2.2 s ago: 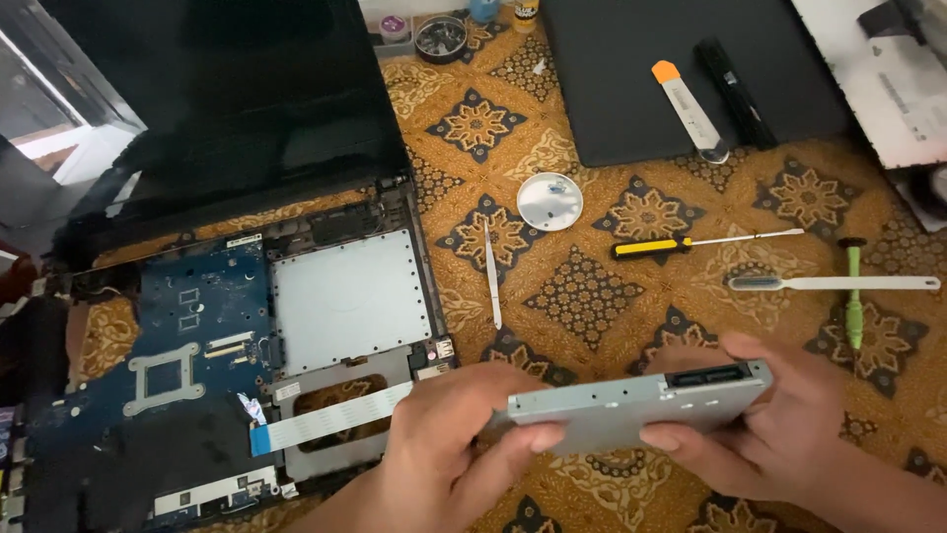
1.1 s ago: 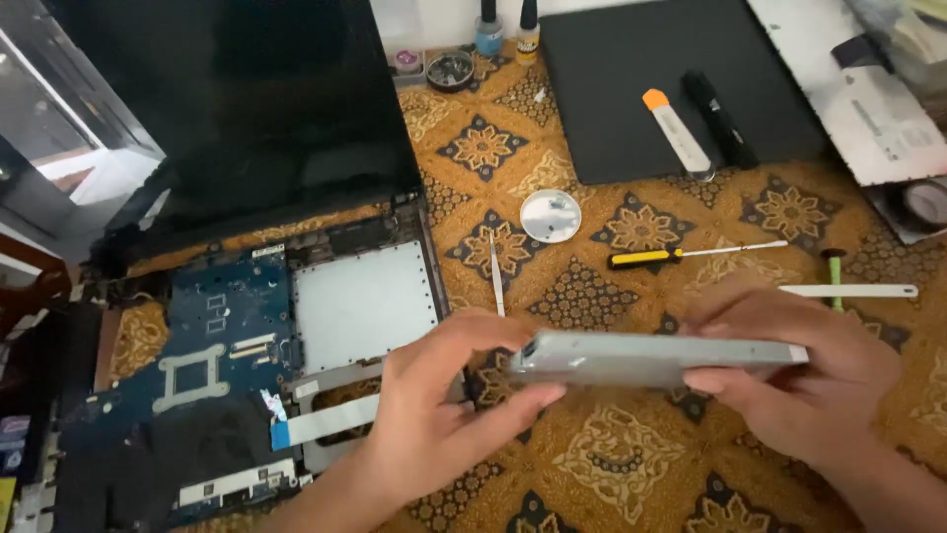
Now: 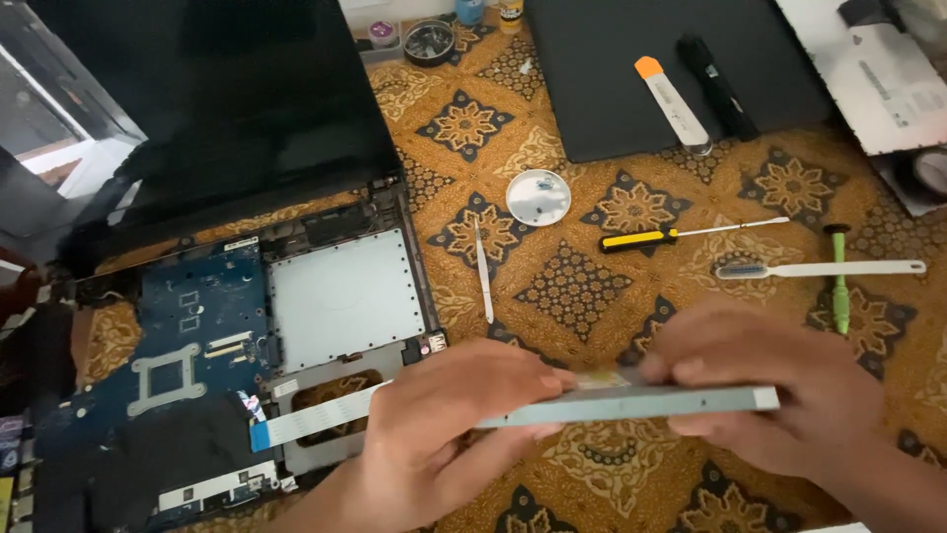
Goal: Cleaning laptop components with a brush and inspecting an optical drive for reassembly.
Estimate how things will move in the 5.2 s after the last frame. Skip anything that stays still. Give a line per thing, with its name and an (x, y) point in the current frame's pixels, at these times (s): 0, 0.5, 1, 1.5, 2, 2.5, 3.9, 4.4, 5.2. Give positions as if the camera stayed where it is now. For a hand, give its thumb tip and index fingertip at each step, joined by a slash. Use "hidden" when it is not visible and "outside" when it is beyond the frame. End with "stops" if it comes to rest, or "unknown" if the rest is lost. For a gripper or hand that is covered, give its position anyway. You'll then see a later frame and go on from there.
silver laptop optical drive: (629, 398) (623, 385) (627, 363) (589, 325) (623, 364) (634, 374) (662, 418) (634, 433) (596, 412)
left hand: (551, 426)/(559, 383) (506, 449)/(549, 401) (463, 413)/(544, 311) (511, 352)/(534, 292) (545, 389)/(559, 335) (539, 401)/(558, 351) (557, 468)/(568, 438) (531, 509)/(559, 404) (526, 393)/(561, 311)
right hand: (678, 412)/(676, 359) (708, 381)/(648, 353) (724, 447)/(690, 389) (729, 317)/(710, 215) (705, 322)/(699, 304) (707, 361)/(671, 320) (704, 438)/(656, 404) (750, 486)/(697, 450) (671, 475)/(653, 443)

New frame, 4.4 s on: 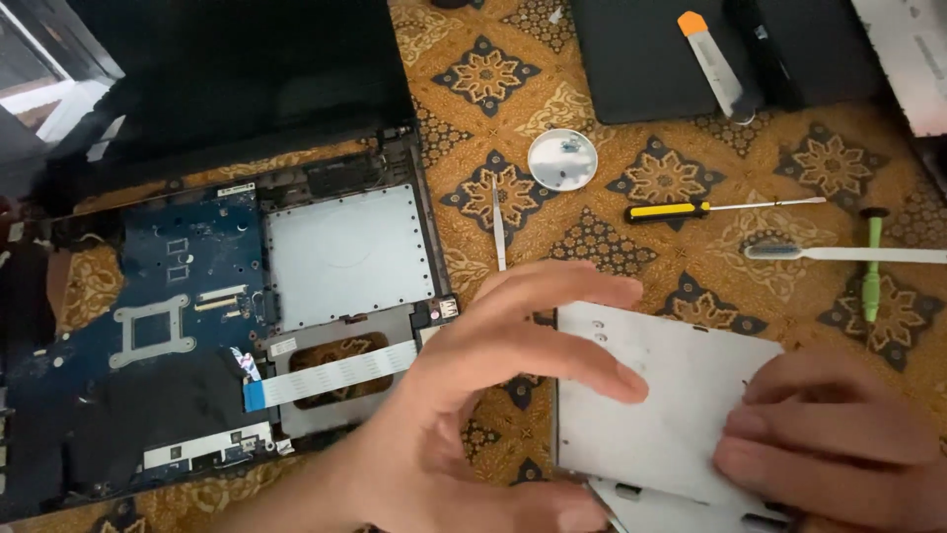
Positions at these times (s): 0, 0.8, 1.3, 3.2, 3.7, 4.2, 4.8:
silver laptop optical drive: (678, 419) (629, 394) (653, 404) (679, 419) (655, 413) (639, 410) (642, 382)
left hand: (601, 507)/(629, 387) (557, 370)/(589, 284) (591, 428)/(592, 280) (632, 478)/(634, 435) (645, 500)/(673, 464) (657, 497)/(659, 446) (609, 470)/(622, 433)
right hand: (782, 478)/(724, 437) (707, 463)/(695, 430) (758, 449)/(687, 396) unknown

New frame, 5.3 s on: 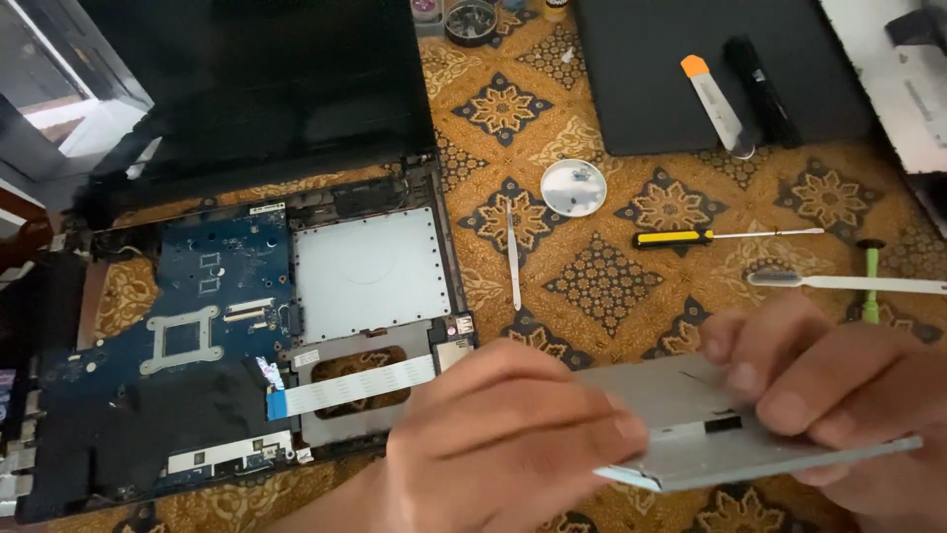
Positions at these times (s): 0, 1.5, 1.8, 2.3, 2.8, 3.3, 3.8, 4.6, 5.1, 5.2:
silver laptop optical drive: (703, 419) (665, 424) (619, 342) (595, 309) (606, 374) (591, 390) (583, 415) (595, 388) (606, 404) (611, 401)
left hand: (623, 472)/(644, 422) (653, 431)/(676, 364) (575, 355)/(592, 323) (511, 335)/(569, 273) (633, 501)/(527, 245) (626, 503)/(530, 279) outside/(591, 347) (608, 530)/(631, 428) (601, 511)/(606, 520) (602, 505)/(634, 491)
right hand: (803, 454)/(828, 431) (765, 370)/(777, 333) (694, 302)/(679, 225) (607, 414)/(603, 258) (595, 406)/(571, 290) (598, 498)/(578, 296) (619, 477)/(552, 270) (569, 518)/(523, 316) (597, 517)/(559, 306) (603, 511)/(572, 304)

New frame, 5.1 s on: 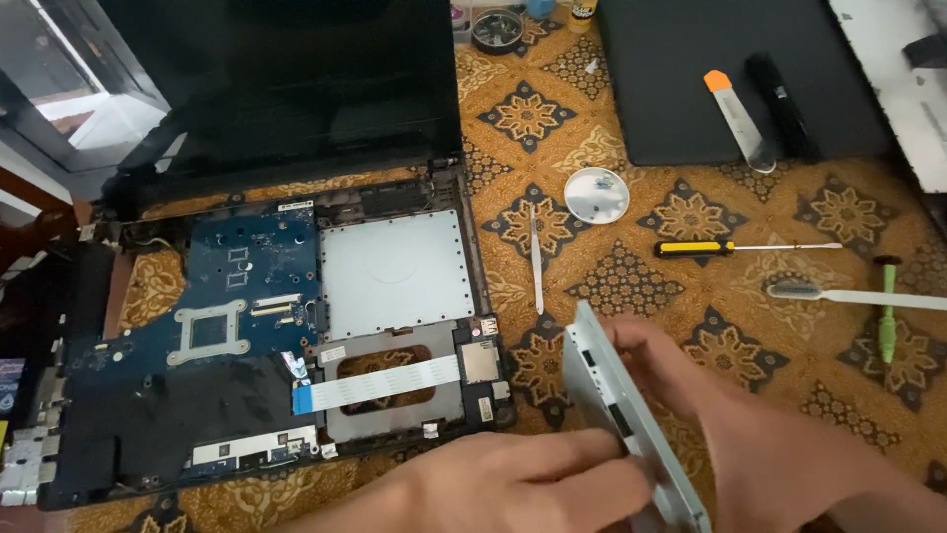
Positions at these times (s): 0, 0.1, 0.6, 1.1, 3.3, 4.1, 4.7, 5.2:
silver laptop optical drive: (629, 422) (633, 419) (627, 373) (687, 423) (701, 444) (633, 360) (652, 365) (671, 350)
left hand: (628, 531)/outside (629, 524)/(658, 511) (674, 454)/(725, 476) (600, 389)/(590, 308) (593, 408)/(591, 400) (555, 338)/(601, 291) (581, 375)/(613, 303) (602, 405)/(631, 310)
right hand: outside/(577, 320) (623, 529)/(589, 318) (677, 435)/(635, 367) (740, 422)/(770, 288) (720, 488)/(759, 330) (645, 476)/(672, 266) (708, 331)/(690, 265) (639, 424)/(684, 270)

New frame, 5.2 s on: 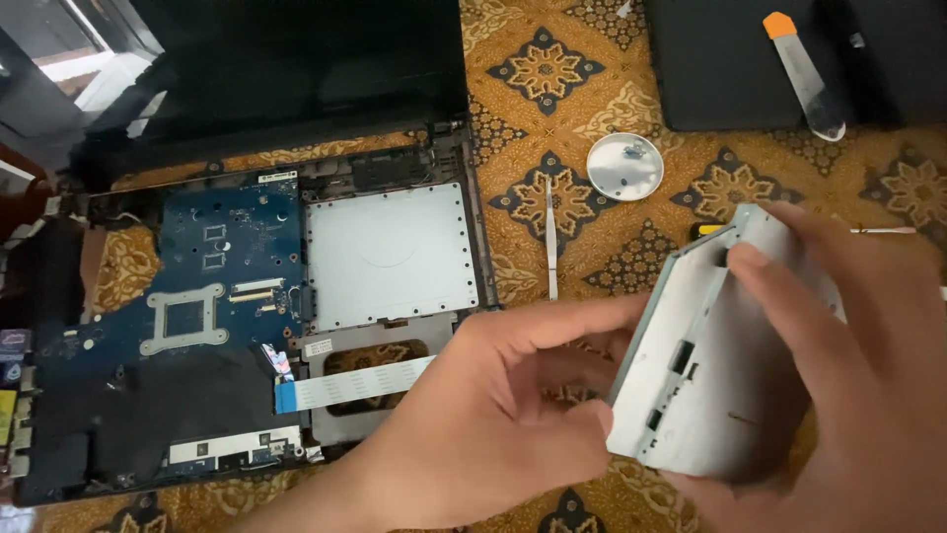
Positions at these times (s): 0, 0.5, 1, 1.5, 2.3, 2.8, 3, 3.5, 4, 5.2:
silver laptop optical drive: (718, 352) (702, 340) (698, 353) (691, 344) (673, 332) (748, 318) (763, 337) (714, 377) (696, 378) (737, 367)
left hand: (630, 419)/(669, 301) (614, 423)/(652, 347) (611, 424)/(650, 350) (630, 409)/(654, 358) (611, 382)/(651, 322) (686, 438)/(667, 367) (662, 423)/(651, 384) (648, 381)/(665, 332) (641, 388)/(650, 340) (642, 395)/(642, 357)
right hand: (670, 430)/(740, 254) (672, 436)/(658, 283) (670, 447)/(655, 322) (695, 453)/(653, 317) (687, 452)/(630, 338) (743, 328)/(827, 223) (890, 300)/(811, 282) (721, 416)/(714, 342) (705, 413)/(657, 342) (754, 396)/(713, 342)

